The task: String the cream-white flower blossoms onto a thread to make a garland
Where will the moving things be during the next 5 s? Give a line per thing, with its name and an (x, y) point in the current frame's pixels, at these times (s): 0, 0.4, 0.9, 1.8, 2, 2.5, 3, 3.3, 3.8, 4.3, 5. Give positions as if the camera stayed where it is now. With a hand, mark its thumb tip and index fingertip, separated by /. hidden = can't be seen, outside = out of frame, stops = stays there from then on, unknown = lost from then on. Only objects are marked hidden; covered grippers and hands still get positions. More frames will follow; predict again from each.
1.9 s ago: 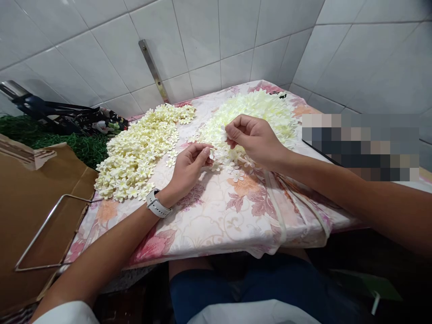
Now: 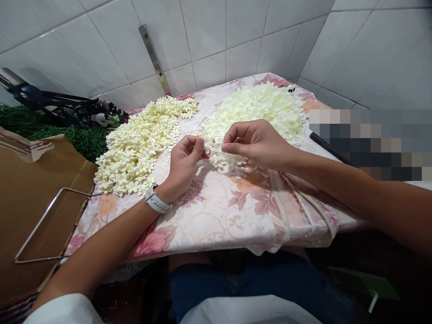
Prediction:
small stack of cream-white blossoms: hidden hidden hidden hidden hidden (208, 145) (213, 149) (213, 160) (207, 153) (209, 159) (208, 160)
left hand: (208, 138)/(203, 146) (203, 135)/(205, 131) (178, 161)/(181, 148) (162, 142)/(166, 148) (166, 141)/(169, 144) (206, 146)/(203, 155) (214, 148)/(208, 157) (214, 158)/(207, 165) (211, 150)/(213, 161) (214, 157)/(210, 161) (217, 162)/(214, 165)
right hand: (216, 153)/(227, 149) (236, 116)/(239, 117) (218, 154)/(220, 151) (199, 136)/(202, 130) (204, 133)/(203, 129) (210, 151)/(211, 143) (210, 155)/(221, 158) (213, 165)/(220, 167) (217, 156)/(213, 162) (211, 156)/(218, 159) (206, 155)/(219, 159)

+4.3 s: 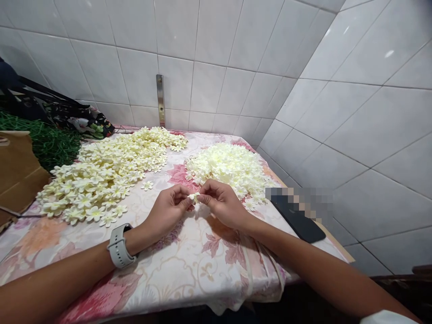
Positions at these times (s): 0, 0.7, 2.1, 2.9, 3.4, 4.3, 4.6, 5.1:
right hand: (197, 196)/(202, 200) (195, 196)/(203, 201) (195, 202)/(203, 197) (216, 170)/(220, 165) (194, 203)/(202, 203) (217, 171)/(217, 176) (215, 176)/(210, 174) (197, 201)/(203, 205)

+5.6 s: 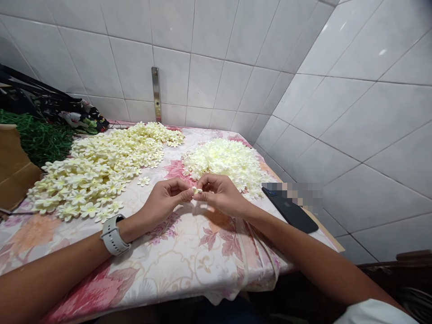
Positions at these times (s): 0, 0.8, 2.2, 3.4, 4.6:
left hand: (198, 192)/(192, 196) (196, 190)/(189, 201) (198, 192)/(196, 189) (199, 194)/(193, 193) (198, 192)/(192, 195)
right hand: (192, 197)/(199, 193) (192, 194)/(199, 195) (192, 197)/(198, 197) (196, 185)/(202, 197) (201, 180)/(206, 193)

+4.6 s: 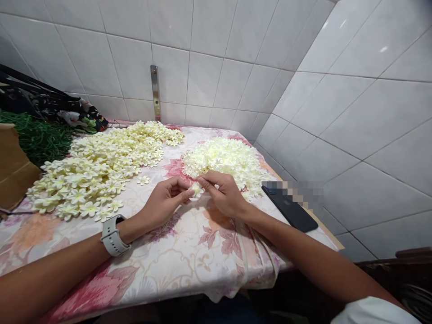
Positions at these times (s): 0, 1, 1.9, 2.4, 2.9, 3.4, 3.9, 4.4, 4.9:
left hand: (198, 191)/(192, 194) (198, 193)/(196, 189) (198, 190)/(195, 194) (198, 192)/(198, 192) (197, 190)/(195, 187) (199, 194)/(196, 189) (198, 194)/(199, 187) (199, 197)/(198, 185) (198, 195)/(195, 186)
right hand: (200, 179)/(205, 191) (203, 175)/(202, 175) (202, 177)/(202, 175) (196, 189)/(200, 191) (195, 189)/(198, 186) (200, 183)/(201, 188) (204, 177)/(207, 171) (198, 188)/(200, 194) (214, 165)/(213, 164)

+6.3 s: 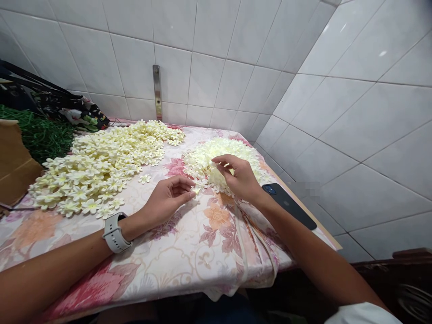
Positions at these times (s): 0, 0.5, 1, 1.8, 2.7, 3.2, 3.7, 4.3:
right hand: (217, 166)/(212, 165) (194, 199)/(200, 194) (197, 188)/(199, 195) (196, 193)/(206, 185) (198, 185)/(203, 187) (209, 172)/(215, 173) (194, 192)/(193, 194) (195, 192)/(203, 189)

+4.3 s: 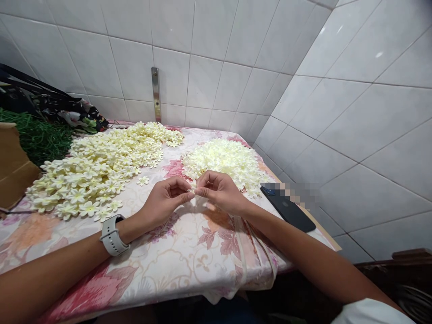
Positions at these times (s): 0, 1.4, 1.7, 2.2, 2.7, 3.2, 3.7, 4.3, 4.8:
left hand: (198, 194)/(191, 194) (194, 184)/(185, 186) (195, 185)/(185, 187) (197, 188)/(188, 189) (195, 189)/(188, 191) (198, 191)/(192, 193) (195, 186)/(188, 189) (196, 190)/(190, 192) (196, 191)/(192, 190)
right hand: (193, 193)/(201, 191) (200, 181)/(203, 177) (207, 173)/(213, 170) (215, 166)/(215, 161) (191, 194)/(191, 195) (194, 196)/(204, 193) (208, 172)/(216, 172) (201, 181)/(204, 177) (193, 195)/(204, 190)

